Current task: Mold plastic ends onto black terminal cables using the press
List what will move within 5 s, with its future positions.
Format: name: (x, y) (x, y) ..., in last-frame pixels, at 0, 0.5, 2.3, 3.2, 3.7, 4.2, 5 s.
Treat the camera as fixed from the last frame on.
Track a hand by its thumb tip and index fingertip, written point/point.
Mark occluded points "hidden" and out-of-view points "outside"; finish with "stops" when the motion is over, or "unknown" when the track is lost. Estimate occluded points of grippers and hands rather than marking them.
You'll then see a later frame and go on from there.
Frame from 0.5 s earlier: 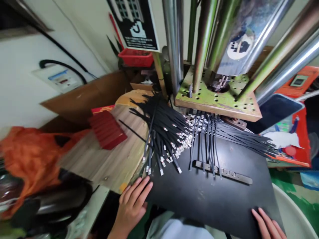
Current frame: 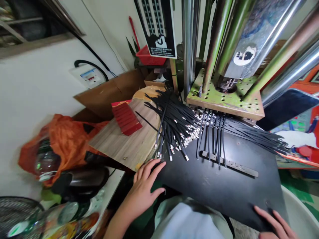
slotted metal jig bar: (229, 164) (229, 164) (229, 164) (223, 182) (221, 179) (226, 178) (226, 181)
bunch of black terminal cables: hidden (166, 143) (243, 220) (227, 213) (223, 207) (227, 206) (224, 210)
left hand: (157, 179)/(163, 165) (169, 136)/(166, 141) (191, 215)/(203, 214) (220, 188)/(223, 193) (216, 180)/(219, 183) (220, 185)/(220, 190) (212, 182)/(220, 188)

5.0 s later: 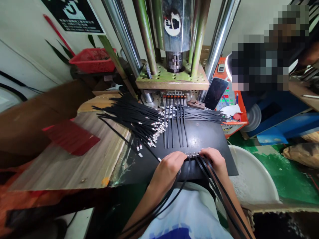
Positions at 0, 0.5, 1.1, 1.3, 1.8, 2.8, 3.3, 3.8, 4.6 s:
slotted metal jig bar: (193, 156) (192, 156) (195, 155) (196, 155) (187, 155) (196, 152) (201, 150) (186, 155) (186, 155)
slotted metal jig bar: (174, 98) (174, 98) (174, 98) (174, 98) (174, 98) hidden hidden hidden (146, 106)
bunch of black terminal cables: (197, 178) (194, 174) (192, 173) (192, 172) (191, 173) (202, 161) (196, 166) (190, 172) (190, 172)
bunch of black terminal cables: (175, 125) (175, 125) (175, 125) (175, 125) (175, 125) (175, 125) (182, 119) (189, 113) (173, 109)
left hand: (180, 160)/(188, 162) (178, 158)/(183, 149) (178, 157)/(178, 160) (177, 158)/(178, 161) (172, 104)/(172, 108) (198, 111)/(198, 107) unknown
right hand: (205, 156)/(200, 157) (210, 160)/(204, 154) (216, 160)/(213, 155) (215, 158)/(211, 153) (215, 158)/(210, 152) (215, 155)/(209, 151) (214, 155)/(209, 151) (179, 119)/(177, 106) (186, 115)/(182, 105)

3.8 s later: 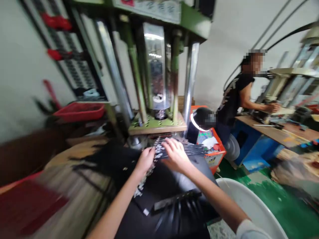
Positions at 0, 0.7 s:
bunch of black terminal cables: (174, 151) (162, 150)
right hand: (166, 159)/(163, 147) (173, 154)/(168, 145)

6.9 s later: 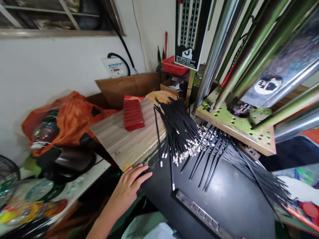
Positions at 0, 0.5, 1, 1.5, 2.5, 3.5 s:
slotted metal jig bar: (200, 214) (203, 219) (208, 228) stops
bunch of black terminal cables: hidden (170, 143) (162, 162) (173, 172) (195, 195) (199, 214)
left hand: (131, 183)/(151, 174) (175, 139)/(171, 143) (171, 156)/(172, 157) (175, 188)/(181, 190) (181, 212)/(185, 219) (179, 234)/outside

